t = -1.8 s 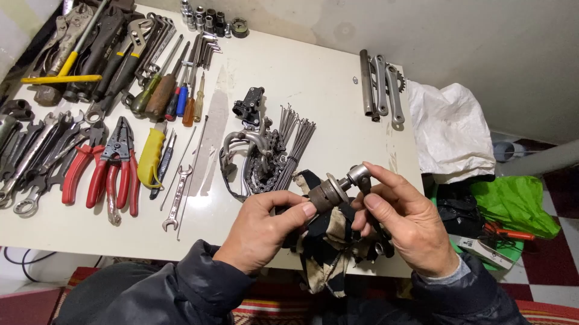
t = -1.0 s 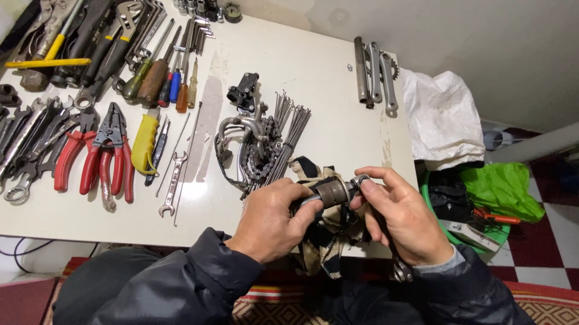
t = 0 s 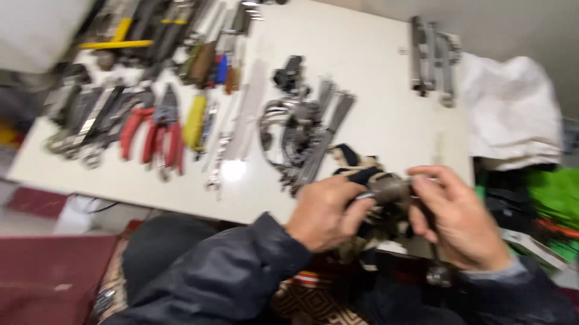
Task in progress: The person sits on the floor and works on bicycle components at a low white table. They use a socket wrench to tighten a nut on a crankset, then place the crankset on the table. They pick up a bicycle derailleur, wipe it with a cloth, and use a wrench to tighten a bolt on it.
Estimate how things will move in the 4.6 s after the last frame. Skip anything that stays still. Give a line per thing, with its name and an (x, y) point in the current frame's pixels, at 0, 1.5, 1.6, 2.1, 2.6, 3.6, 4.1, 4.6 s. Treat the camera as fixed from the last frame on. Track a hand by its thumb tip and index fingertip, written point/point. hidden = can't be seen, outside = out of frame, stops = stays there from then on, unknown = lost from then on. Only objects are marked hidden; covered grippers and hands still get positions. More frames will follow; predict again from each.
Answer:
dark double-ended socket wrench: (430, 235) (399, 203) (398, 203) (398, 203) (401, 204) (402, 197) stops
small silver open-end wrench: (218, 166) (219, 166) (220, 165) (273, 178) (354, 184) (361, 218) (359, 211) (359, 210)
left hand: (371, 201)/(366, 193) (216, 164)/(207, 163) (215, 167)/(208, 171) (278, 166)/(278, 155) (359, 174)/(358, 185) (375, 211)/(374, 219) (369, 205)/(374, 191) (363, 206)/(374, 173)
right hand: (417, 181)/(407, 178) (395, 196)/(386, 161) (398, 196)/(387, 162) (398, 198)/(386, 163) (403, 196)/(388, 167) (399, 191)/(389, 159) (399, 192)/(389, 161) (397, 195)/(388, 164)

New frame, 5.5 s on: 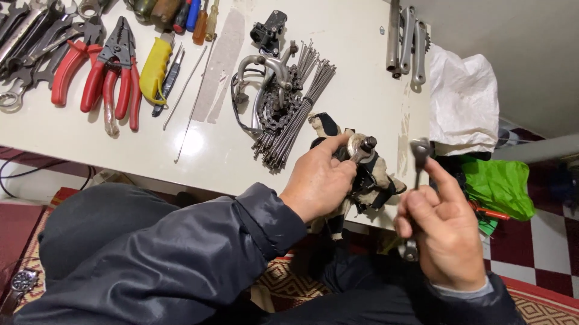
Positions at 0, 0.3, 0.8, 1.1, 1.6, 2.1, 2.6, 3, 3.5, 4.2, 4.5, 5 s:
bicycle bottom bracket axle with bearing cups: (348, 152) (351, 156) (356, 165) (356, 174) (355, 178) (346, 166) (354, 175) (354, 175) (350, 170) (353, 175) (351, 168) (351, 173)
dark double-ended socket wrench: (414, 199) (413, 198) (422, 173) (414, 175) (409, 175) (405, 204) (418, 174) (409, 173) (401, 192) (412, 172) (377, 208) (414, 187)
small silver open-end wrench: (349, 167) (351, 171) (355, 182) (354, 190) (351, 193) (344, 182) (351, 190) stops
left hand: (347, 163)/(350, 133) (349, 170)/(349, 139) (353, 179)/(360, 151) (353, 189)/(366, 164) (350, 192)/(359, 165) (344, 181)/(350, 155) (350, 189)/(362, 165) (348, 188)/(359, 165) (347, 184)/(355, 159) (347, 189)/(359, 161) (356, 183)/(358, 158) (348, 186)/(356, 161)
right hand: (411, 197)/(421, 156) (424, 178)/(406, 182) (406, 165)/(405, 174) (396, 175)/(402, 184) (389, 181)/(397, 182) (398, 174)/(377, 184) (394, 183)/(391, 180) (387, 178)/(400, 189) (391, 181)/(384, 201) (387, 178)/(382, 180) (388, 161)/(366, 183) (400, 178)/(401, 193)

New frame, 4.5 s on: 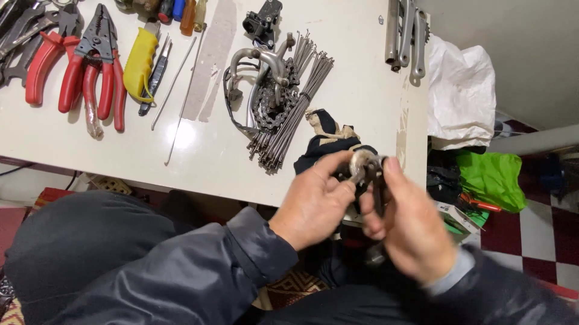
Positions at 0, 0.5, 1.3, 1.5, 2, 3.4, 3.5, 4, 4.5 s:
bicycle bottom bracket axle with bearing cups: (351, 166) (351, 171) (348, 166) (348, 167) (352, 176) (353, 180) (351, 177) (347, 170) (352, 179)
dark double-ended socket wrench: (377, 208) (415, 185) (390, 184) (394, 209) (417, 176) (419, 176) (414, 174) (413, 189) (414, 185)
small silver open-end wrench: (349, 183) (348, 186) (346, 181) (346, 185) (348, 193) (349, 195) (347, 193) (343, 186) (348, 195)
left hand: (356, 183)/(358, 155) (348, 186)/(356, 158) (348, 181)/(356, 155) (347, 185)/(353, 156) (348, 194)/(362, 166) (347, 197)/(360, 169) (347, 193)/(358, 164) (343, 186)/(350, 155) (349, 197)/(360, 170)
right hand: (389, 160)/(366, 182) (401, 176)/(401, 191) (381, 160)/(390, 181) (391, 165)/(378, 180) (392, 185)/(389, 179) (388, 188)/(387, 183) (384, 182)/(381, 179) (405, 174)/(403, 190) (387, 190)/(383, 181)

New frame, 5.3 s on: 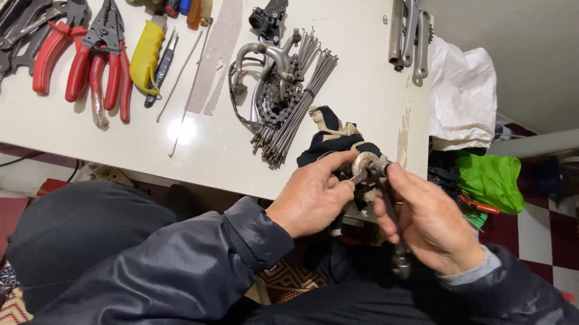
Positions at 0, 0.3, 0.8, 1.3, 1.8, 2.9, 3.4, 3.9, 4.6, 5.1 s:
dark double-ended socket wrench: (391, 217) (425, 185) (415, 172) (387, 213) (413, 183) (401, 213) (411, 185) (399, 181) (399, 182) (393, 208)
right hand: (391, 166)/(376, 186) (414, 172)/(414, 190) (389, 182)/(393, 182) (385, 165)/(373, 184) (398, 181)/(395, 190) (406, 174)/(393, 182) (396, 184)/(396, 190) (382, 174)/(383, 184) (384, 175)/(386, 182) (392, 179)/(389, 192)

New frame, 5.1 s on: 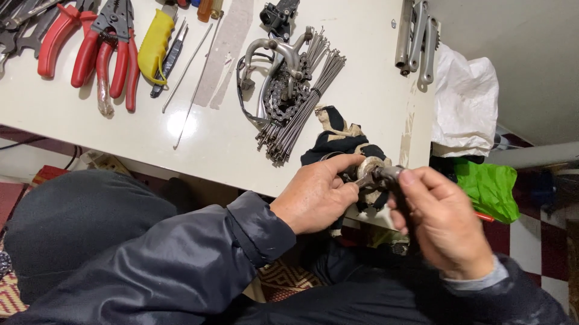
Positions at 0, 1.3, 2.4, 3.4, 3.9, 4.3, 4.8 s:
dark double-ended socket wrench: (401, 206) (411, 190) (428, 186) (371, 184) (380, 184) (357, 188) (357, 188)
small silver open-end wrench: (355, 186) (355, 192) (354, 184) (356, 176) stops
right hand: (401, 178)/(398, 190) (393, 183)/(397, 187) (428, 149)/(424, 153) (374, 157)/(371, 140) (381, 159)/(383, 143) (378, 165)/(376, 140) (377, 172)/(378, 147)

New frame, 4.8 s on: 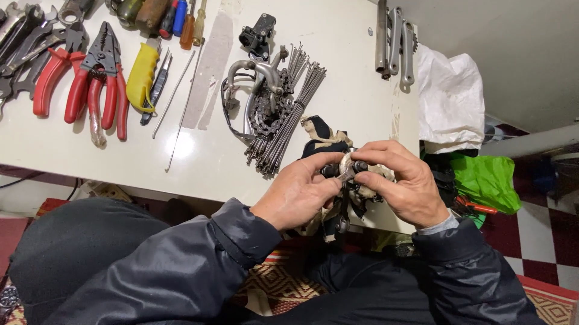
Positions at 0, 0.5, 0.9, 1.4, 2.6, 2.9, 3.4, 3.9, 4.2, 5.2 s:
bicycle bottom bracket axle with bearing cups: (340, 169) (349, 160) (353, 161) (375, 158) (366, 169) (369, 170) (361, 178) (361, 175) (360, 176) (387, 156)
small silver open-end wrench: (337, 182) (315, 158) (311, 167) (315, 162) (313, 154) stops
left hand: (335, 183)/(341, 158) (319, 157)/(323, 139) (315, 174)/(313, 151) (328, 181)/(321, 148) (375, 193)/(349, 169) (369, 180)/(353, 177) (354, 185)/(352, 184) (357, 189)/(352, 186) (354, 187)/(351, 185) (389, 167)/(365, 158)
right hand: (356, 176)/(354, 152) (373, 153)/(372, 140) (391, 146)/(386, 135) (424, 140)/(413, 133) (400, 152)/(392, 143) (400, 152)/(396, 142) (386, 163)/(387, 140) (380, 168)/(386, 138) (367, 176)/(362, 152) (383, 149)/(374, 148)

